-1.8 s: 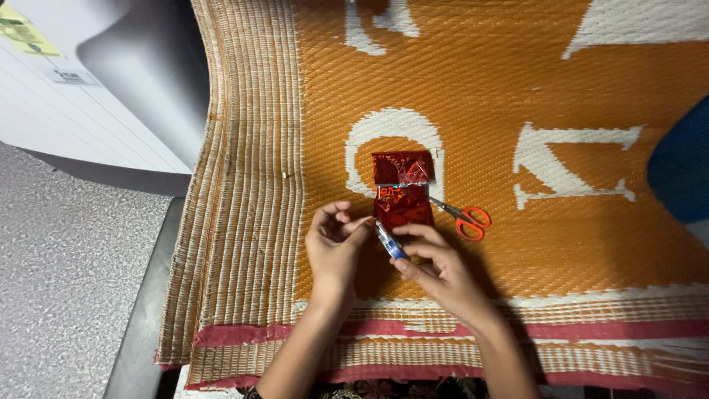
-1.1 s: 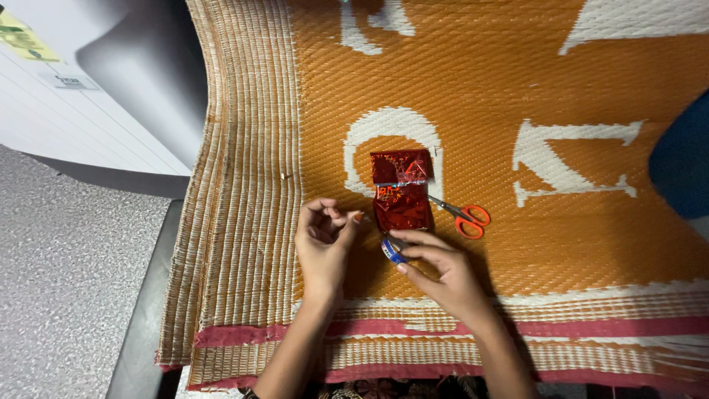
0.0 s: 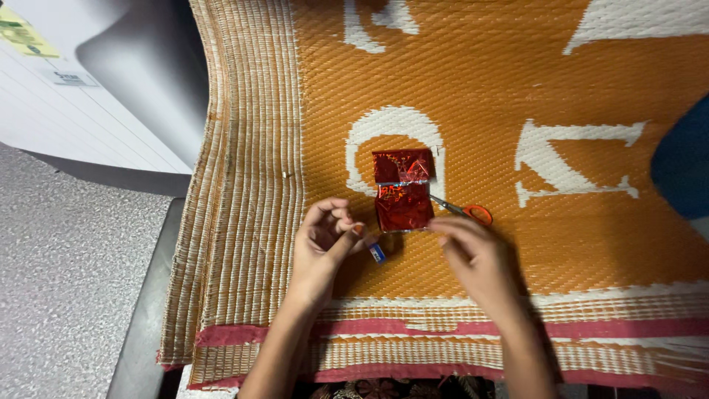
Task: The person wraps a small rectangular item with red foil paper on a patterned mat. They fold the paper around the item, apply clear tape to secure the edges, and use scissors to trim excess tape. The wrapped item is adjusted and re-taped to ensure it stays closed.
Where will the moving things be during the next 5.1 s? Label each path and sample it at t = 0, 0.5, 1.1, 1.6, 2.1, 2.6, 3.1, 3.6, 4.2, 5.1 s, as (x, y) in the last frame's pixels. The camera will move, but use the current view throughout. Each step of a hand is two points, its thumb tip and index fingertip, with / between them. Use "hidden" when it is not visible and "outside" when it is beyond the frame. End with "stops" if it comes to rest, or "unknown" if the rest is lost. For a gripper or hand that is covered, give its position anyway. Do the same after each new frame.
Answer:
small roll of clear tape: (377, 252) (383, 249) (389, 254) (386, 265) (386, 268) (387, 272) stops
orange-handled scissors: (462, 212) (477, 208) (497, 222) (418, 247) (422, 251) stops
left hand: (358, 231)/(347, 205) (367, 230)/(360, 197) (372, 228)/(370, 190) (374, 229)/(374, 197) (377, 235)/(374, 198) (379, 245)/(388, 204) stops
right hand: (444, 242)/(435, 227) (489, 209)/(479, 200) (513, 233)/(508, 217) (433, 274)/(433, 246) (436, 276)/(434, 241) (443, 272)/(437, 240) (445, 271)/(439, 242) (447, 267)/(438, 241) (444, 269)/(441, 244) (444, 273)/(440, 244)

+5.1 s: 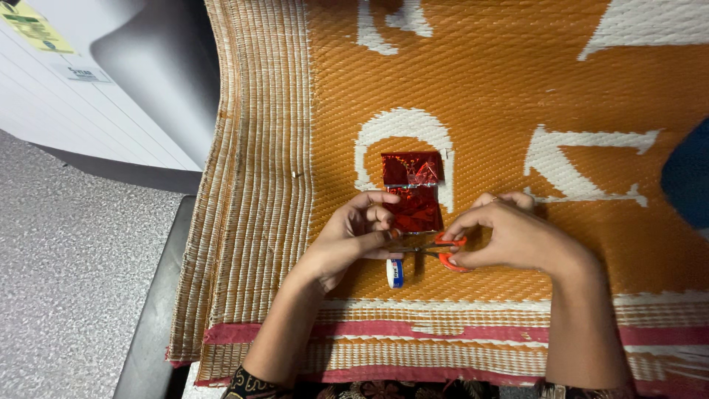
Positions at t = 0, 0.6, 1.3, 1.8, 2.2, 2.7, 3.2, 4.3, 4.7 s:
small roll of clear tape: (394, 273) (395, 272) (411, 269) stops
orange-handled scissors: (435, 250) (436, 252) (471, 244) (486, 219) (468, 215) stops
left hand: (391, 242)/(399, 200) (388, 243)/(395, 196) (372, 212)/(366, 181) (376, 208)/(371, 185) (387, 205)/(396, 204) (389, 206)/(398, 212) (388, 207)/(394, 212) (360, 198)/(387, 201) (360, 199)/(377, 201)
right hand: (451, 274)/(448, 245) (451, 278)/(446, 246) (481, 265)/(487, 240) (493, 216)/(492, 198) (416, 220)/(408, 202) (417, 213)/(407, 204) (413, 217)/(410, 195) (469, 193)/(471, 185) (463, 193)/(476, 183)

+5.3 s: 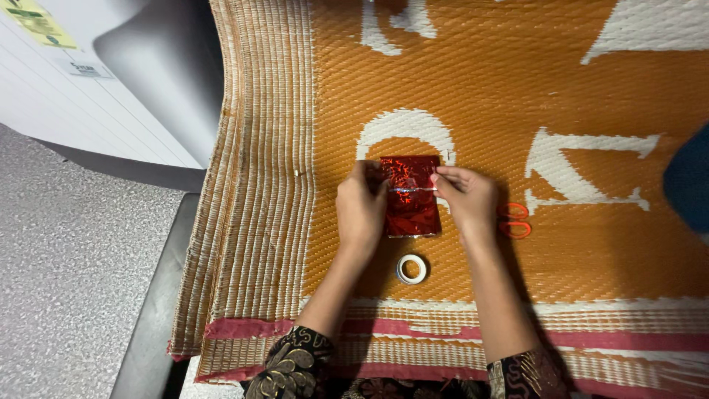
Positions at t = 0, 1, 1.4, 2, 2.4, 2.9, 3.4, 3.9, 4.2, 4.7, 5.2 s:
red foil-wrapped packet: (412, 196) (411, 199) (412, 198) (417, 199) (416, 199) (418, 199) (419, 198) (419, 199) (420, 199) (418, 199) (416, 211)
left hand: (386, 181)/(376, 168) (380, 185)/(380, 184) (383, 184)/(380, 183) (380, 183)/(380, 183) (383, 183)/(380, 186) (382, 183)/(379, 186) (383, 183)/(380, 184) (381, 184)/(379, 186) (383, 181)/(380, 182) (400, 178)/(375, 169) (413, 193)/(388, 172)
right hand: (434, 177)/(437, 166) (433, 182)/(435, 176) (474, 181)/(472, 171) (471, 186)/(483, 173) (479, 175)/(481, 171) (470, 188)/(480, 177) (478, 183)/(478, 183) (476, 185)/(476, 183) (446, 176)/(447, 169) (434, 173)/(437, 168) (431, 187)/(430, 180)

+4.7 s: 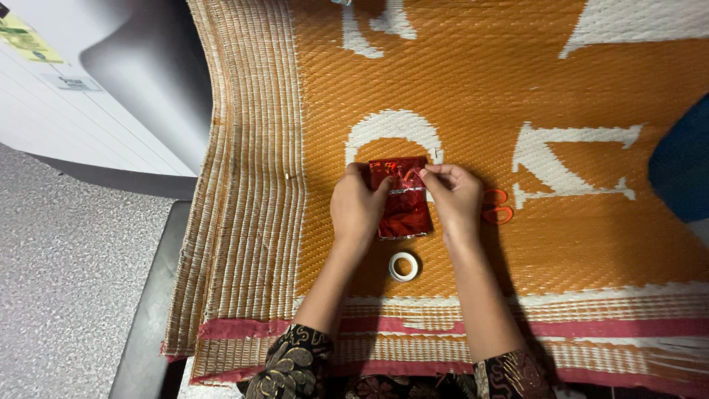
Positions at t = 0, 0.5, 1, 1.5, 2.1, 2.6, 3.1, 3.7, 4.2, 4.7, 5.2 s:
red foil-wrapped packet: (402, 197) (400, 209) (401, 212) (401, 214) (401, 214) (399, 217) (398, 218) (400, 221) stops
left hand: (390, 178)/(365, 170) (403, 192)/(379, 173) (406, 192)/(382, 169) (405, 198)/(393, 180) (405, 196)/(392, 177) (403, 199)/(395, 186) (396, 201)/(389, 189) (402, 198)/(389, 184) (403, 191)/(399, 184) stops
right hand: (424, 172)/(427, 167) (420, 185)/(419, 179) (418, 191)/(423, 184) (421, 193)/(423, 186) (421, 196)/(423, 190) (420, 199)/(423, 194) (427, 200)/(429, 195) (421, 200)/(428, 194) (425, 198)/(427, 190) (416, 206)/(420, 199) (417, 205)/(422, 197)

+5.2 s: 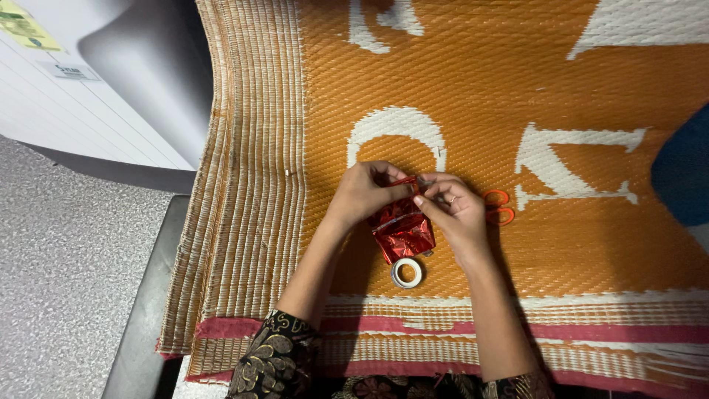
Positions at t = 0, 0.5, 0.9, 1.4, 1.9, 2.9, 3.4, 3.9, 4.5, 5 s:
red foil-wrapped packet: (401, 222) (401, 222) (401, 223) (401, 223) (400, 223) (402, 227) (400, 230) (401, 235) (412, 200) (409, 194)
left hand: (408, 191)/(403, 183) (408, 190)/(400, 183) (410, 193)/(402, 184) (411, 195)/(404, 186) (408, 201)/(402, 186) (409, 210)/(410, 188) (412, 217)/(415, 197) (414, 224)/(419, 200) (394, 175)/(389, 168) (361, 193)/(369, 147)
right hand: (420, 203)/(425, 195) (418, 203)/(427, 195) (416, 205)/(422, 197) (414, 206)/(424, 197) (421, 203)/(421, 191) (424, 199)/(420, 194) (428, 202)/(423, 196) (424, 207)/(415, 204) (423, 202)/(429, 180) (431, 190)/(441, 167)

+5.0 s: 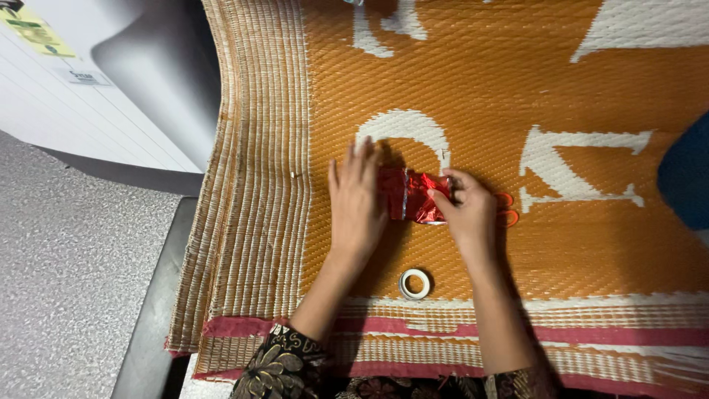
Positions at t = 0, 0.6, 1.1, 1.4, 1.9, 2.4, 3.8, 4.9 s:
small roll of clear tape: (415, 284) (415, 284) (415, 284) (411, 279) (409, 263) (397, 230) (401, 229) (388, 233)
left hand: (365, 195)/(373, 149) (392, 202)/(385, 162) (385, 196)/(369, 158) (387, 208)/(375, 170) (366, 230)/(372, 209) (377, 230)/(385, 221) (416, 254)/(401, 216) (392, 247)/(390, 214)
right hand: (435, 192)/(445, 169) (408, 188)/(415, 163) (422, 222)/(427, 204) (406, 287)/(402, 248) (417, 254)/(412, 245) (424, 242)/(419, 218) (425, 230)/(418, 213) (408, 235)/(401, 223)

